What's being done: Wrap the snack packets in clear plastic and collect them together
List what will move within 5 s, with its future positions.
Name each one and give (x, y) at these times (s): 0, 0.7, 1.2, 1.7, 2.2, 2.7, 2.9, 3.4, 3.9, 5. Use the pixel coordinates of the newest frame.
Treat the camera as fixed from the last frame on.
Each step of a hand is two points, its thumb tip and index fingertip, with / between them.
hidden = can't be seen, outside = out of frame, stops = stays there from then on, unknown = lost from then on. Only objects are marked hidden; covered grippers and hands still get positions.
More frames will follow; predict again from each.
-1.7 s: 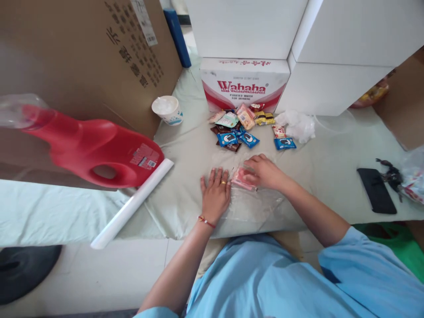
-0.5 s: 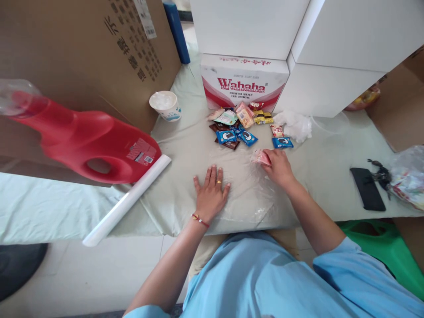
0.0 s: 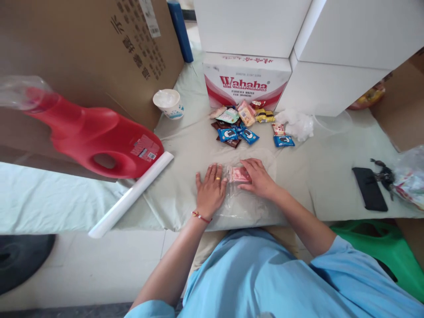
clear plastic wrap sheet: (246, 189) (246, 189) (246, 189) (246, 189) (241, 187) (236, 175) (240, 173) (240, 172) (240, 179) (246, 175)
left hand: (224, 180)/(221, 166) (223, 179)/(221, 167) (222, 180)/(220, 166) (212, 188)/(213, 173) (206, 208)/(209, 209) (202, 168)/(202, 166) (197, 180)/(202, 172) (238, 184)/(243, 178) (215, 184)/(222, 183) (240, 195)/(241, 178)
right hand: (238, 185)/(235, 164) (237, 184)/(234, 170) (242, 179)/(240, 168) (245, 191)/(242, 176) (270, 202)/(267, 206) (265, 171)/(267, 173) (264, 157)/(263, 157) (239, 155)/(239, 154) (244, 187)/(232, 186) (260, 177)/(260, 168)

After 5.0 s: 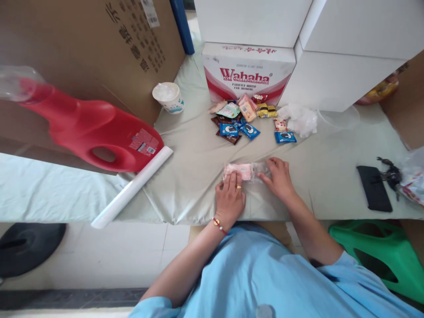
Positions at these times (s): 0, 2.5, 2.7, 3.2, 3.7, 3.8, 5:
pink snack packet: (238, 171) hidden (328, 118) stops
clear plastic wrap sheet: (246, 171) hidden (328, 121) stops
clear plastic wrap sheet: hidden hidden hidden (289, 112) (267, 167) (260, 178) (247, 182)
left hand: (239, 191)/(240, 174) (209, 200)/(213, 195) (209, 200)/(213, 195) (209, 201)/(214, 195) (229, 190)/(231, 193) (244, 188)/(242, 192) (237, 194)/(240, 195)

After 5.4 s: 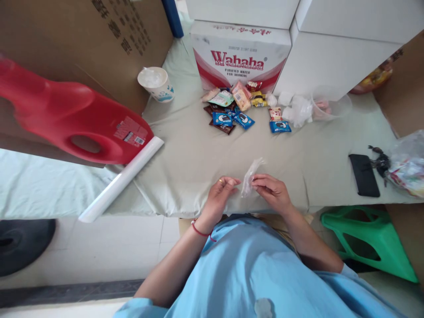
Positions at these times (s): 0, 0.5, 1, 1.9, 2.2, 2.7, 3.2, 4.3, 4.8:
clear plastic wrap sheet: (250, 176) (236, 169) (243, 173) (244, 179) (258, 177) (249, 173) (234, 165) (238, 157) (235, 154)
left hand: (235, 181)/(236, 185) (227, 179)/(222, 182) (232, 182)/(228, 185) (227, 161)/(223, 167) (247, 186)/(240, 183) (220, 165)/(215, 165) (208, 158)/(203, 167) (218, 159)/(226, 172) (216, 154)/(211, 160)
right hand: (254, 188)/(249, 187) (261, 181)/(259, 181) (255, 164)/(254, 166) (269, 171)/(266, 170) (280, 160)/(281, 160) (279, 163)/(280, 162) (274, 168)/(271, 169) (255, 159)/(259, 165) (260, 156)/(264, 161)

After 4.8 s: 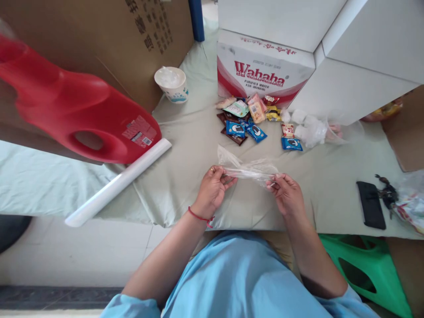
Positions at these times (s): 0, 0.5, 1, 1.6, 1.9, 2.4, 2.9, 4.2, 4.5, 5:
clear plastic wrap sheet: (246, 168) (242, 157) (238, 154) (241, 166) (240, 171) (239, 173) (244, 171) (247, 178) stops
left hand: (228, 166)/(221, 172) (219, 159)/(216, 166) (208, 145)/(205, 154) (210, 167)/(206, 174) (223, 179)/(215, 184) (213, 174)/(208, 183) (199, 178)/(195, 164) (205, 200)/(212, 196) (221, 183)/(228, 183) (227, 169)/(226, 156)
right hand: (275, 176)/(277, 180) (271, 171)/(274, 173) (276, 174)/(277, 176) (276, 170)/(279, 177) (277, 168)/(276, 175) (275, 178)/(277, 184) (276, 180)/(277, 185) (218, 209)/(214, 192) (214, 215)/(209, 196) (219, 230)/(210, 221)

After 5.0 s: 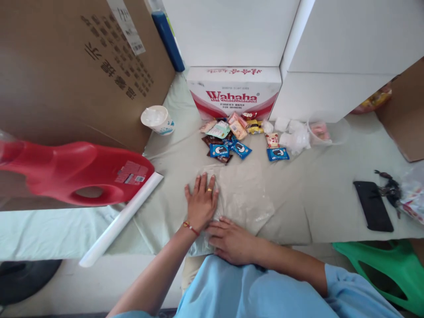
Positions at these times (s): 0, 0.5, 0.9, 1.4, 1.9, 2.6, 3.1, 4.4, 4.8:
clear plastic wrap sheet: (240, 196) (238, 200) (238, 200) (238, 200) (238, 200) (233, 204) (228, 189) (218, 188) (220, 189)
orange snack packet: (238, 128) (237, 129) (253, 135) (230, 191) (236, 190) (232, 195) (232, 195) (228, 192) (229, 192)
right hand: (213, 254)/(205, 245) (243, 133)/(246, 130) (261, 138)/(264, 139) (237, 185)/(235, 181) (240, 197)/(236, 183) (260, 233)/(253, 221) (258, 179)/(254, 175) (233, 204)/(225, 205) (234, 208)/(225, 205)

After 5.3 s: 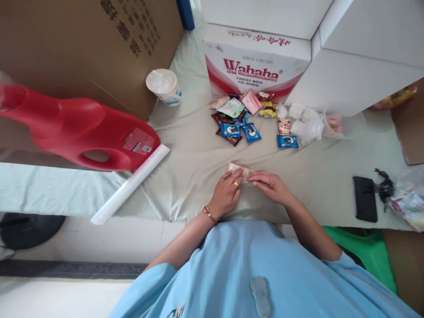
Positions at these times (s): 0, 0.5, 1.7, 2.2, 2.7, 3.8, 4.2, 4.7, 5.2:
clear plastic wrap sheet: (240, 172) (244, 173) (251, 177) (294, 149) (330, 126) stops
orange snack packet: (238, 170) (238, 171) (250, 177) (292, 148) (330, 122) stops
clear plastic wrap sheet: (301, 112) (301, 112) (301, 112) (301, 112) (301, 112) (299, 109) (284, 151) (255, 187) (243, 182)
left hand: (238, 188)/(248, 178) (237, 189)/(250, 179) (253, 185)/(248, 175) (216, 196)/(218, 191) (214, 199)/(219, 195) (213, 200)/(219, 196) (220, 189)/(224, 187) (243, 183)/(242, 186) (234, 178)/(229, 182)
right hand: (254, 182)/(247, 180) (253, 175)/(253, 176) (255, 178)/(252, 167) unknown

